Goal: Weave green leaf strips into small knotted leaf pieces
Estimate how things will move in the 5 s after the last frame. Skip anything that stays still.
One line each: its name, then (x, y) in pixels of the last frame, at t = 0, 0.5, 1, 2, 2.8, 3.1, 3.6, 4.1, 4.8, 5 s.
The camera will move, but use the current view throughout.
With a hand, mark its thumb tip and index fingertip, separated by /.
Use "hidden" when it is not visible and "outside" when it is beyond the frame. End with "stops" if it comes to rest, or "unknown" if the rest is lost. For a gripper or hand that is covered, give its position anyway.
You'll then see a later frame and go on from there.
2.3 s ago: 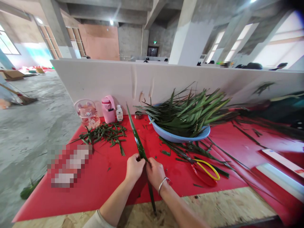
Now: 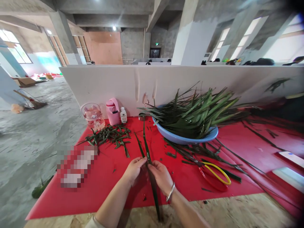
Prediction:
long split green leaf: (150, 165) (147, 163) (147, 165) (147, 163) (153, 159) (151, 163) (156, 165) (164, 173) (143, 163) (144, 164)
left hand: (147, 158)/(146, 165) (147, 161)/(147, 163) (147, 165)/(147, 167) (147, 161)/(146, 161) (148, 145)/(149, 144) (141, 134)/(141, 133) (132, 117)/(132, 117) (131, 119)/(130, 118) (144, 158)/(142, 162) (145, 160)/(145, 162)
right hand: (148, 163)/(149, 167) (146, 163)/(148, 168) (148, 163)/(152, 171) (148, 161)/(149, 169) (153, 163)/(155, 174) (154, 169)/(157, 181) (162, 178)/(165, 189) (167, 181)/(171, 192) (158, 151)/(156, 155) (149, 155)/(150, 159)

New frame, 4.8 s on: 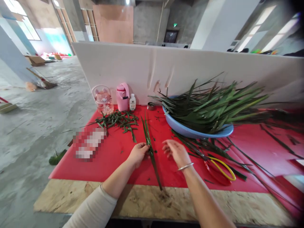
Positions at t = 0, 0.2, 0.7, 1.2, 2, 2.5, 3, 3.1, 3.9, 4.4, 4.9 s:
long split green leaf: (150, 149) (151, 150) (151, 149) (149, 148) (150, 148) (149, 147) (149, 147) (150, 148) (146, 145) (151, 149) (150, 148)
right hand: (167, 140)/(163, 144) (157, 143)/(158, 147) (151, 145)/(153, 148) (150, 146)/(150, 148) (151, 146)/(152, 150) (157, 143)/(161, 150) (151, 148)/(153, 155) (152, 149)/(154, 155) (159, 161)/(160, 159) (151, 146)/(153, 150) (161, 146)/(166, 139)

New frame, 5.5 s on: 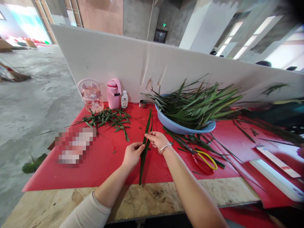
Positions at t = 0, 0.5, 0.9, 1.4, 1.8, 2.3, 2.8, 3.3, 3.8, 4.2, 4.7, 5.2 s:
long split green leaf: (145, 142) (143, 145) (144, 144) (144, 147) (148, 144) (156, 141) (157, 145) (149, 153) (146, 146) (148, 148) (147, 145) (147, 140)
red and yellow handled scissors: (201, 158) (201, 158) (201, 158) (199, 156) (200, 170) (205, 202) (197, 178) (193, 164) (201, 173) stops
left hand: (147, 144)/(147, 145) (147, 147)/(143, 143) (147, 146)/(144, 143) (148, 149)/(143, 145) (155, 146)/(151, 144) (164, 142)/(160, 142) (170, 148)/(164, 146) (155, 159)/(152, 156) (149, 154)/(148, 151) (151, 153)/(148, 153) (149, 152)/(146, 152) (151, 149)/(148, 149)
right hand: (145, 134)/(148, 137) (155, 136)/(159, 126) (149, 135)/(149, 141) (203, 161)/(200, 151) unknown

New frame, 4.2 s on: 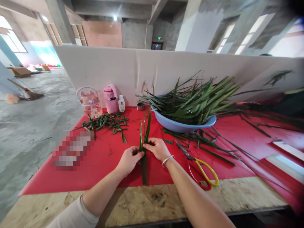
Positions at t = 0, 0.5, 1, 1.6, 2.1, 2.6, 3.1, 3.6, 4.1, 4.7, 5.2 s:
long split green leaf: (143, 147) (142, 144) (141, 138) (140, 136) (134, 139) (132, 136) (132, 136) (134, 136) (133, 137) (137, 135) (134, 135)
left hand: (145, 152)/(144, 152) (144, 150)/(142, 152) (145, 146)/(143, 147) (141, 147)/(139, 145) (139, 144)/(138, 142) (135, 142)/(134, 140) (135, 141)/(134, 139) (136, 140)/(135, 138) (137, 140)/(134, 138) (139, 138)/(138, 135) (136, 137)/(136, 137)
right hand: (143, 145)/(145, 147) (146, 140)/(144, 131) (145, 130)/(142, 130) (143, 121)/(140, 118) (141, 120)/(140, 119) (142, 143)/(134, 147) (135, 141)/(138, 142) (136, 142)/(139, 144) (135, 144)/(139, 144) (141, 141)/(141, 142) (136, 144)/(140, 143)

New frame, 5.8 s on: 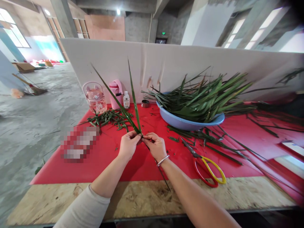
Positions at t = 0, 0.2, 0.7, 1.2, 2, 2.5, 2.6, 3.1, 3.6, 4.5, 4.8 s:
long split green leaf: (139, 132) (138, 132) (140, 130) (140, 130) (130, 130) (147, 134) (147, 134) (149, 139) (150, 138) (147, 139) (147, 140)
left hand: (143, 135)/(141, 133) (142, 133)/(139, 132) (141, 133)/(141, 130) (143, 134)/(143, 134) (132, 129)/(129, 129) (149, 140)/(146, 141) (151, 141)/(148, 142) (151, 145)/(150, 148) (149, 145)/(150, 148) (147, 143)/(148, 145) (148, 141)/(150, 140)
right hand: (143, 139)/(143, 138) (141, 140)/(140, 138) (143, 139)/(143, 136) (144, 138)/(142, 137) (141, 149)/(143, 147) (146, 137)/(146, 137) (146, 137)/(146, 138) (160, 129)/(158, 124) (153, 130)/(154, 127) (149, 137)/(149, 130) (146, 140)/(144, 132)

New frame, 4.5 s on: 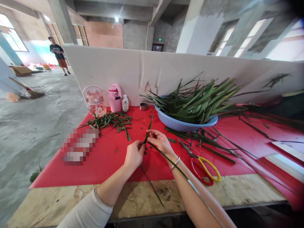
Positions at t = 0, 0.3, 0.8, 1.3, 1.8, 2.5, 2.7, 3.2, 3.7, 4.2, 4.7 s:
long split green leaf: (146, 140) (146, 141) (147, 143) (146, 144) (135, 138) (140, 142) (144, 142) (146, 142) (139, 140) (138, 141) (144, 142)
left hand: (146, 144)/(147, 146) (147, 142)/(148, 141) (148, 142)/(150, 141) (148, 142)/(149, 143) (136, 132)/(133, 132) (145, 137)/(142, 138) (149, 142)/(147, 141) (150, 143)/(150, 142) (141, 135)/(141, 135) (139, 134)/(138, 135) (142, 139)/(137, 131)
right hand: (148, 138)/(147, 132) (145, 141)/(143, 133) (145, 138)/(145, 141) (145, 137)/(146, 141) (140, 153)/(143, 156) (147, 137)/(145, 135) (148, 136)/(147, 135) (149, 137)/(148, 136) (147, 138)/(145, 137) (139, 150)/(142, 152) (141, 142)/(138, 143)

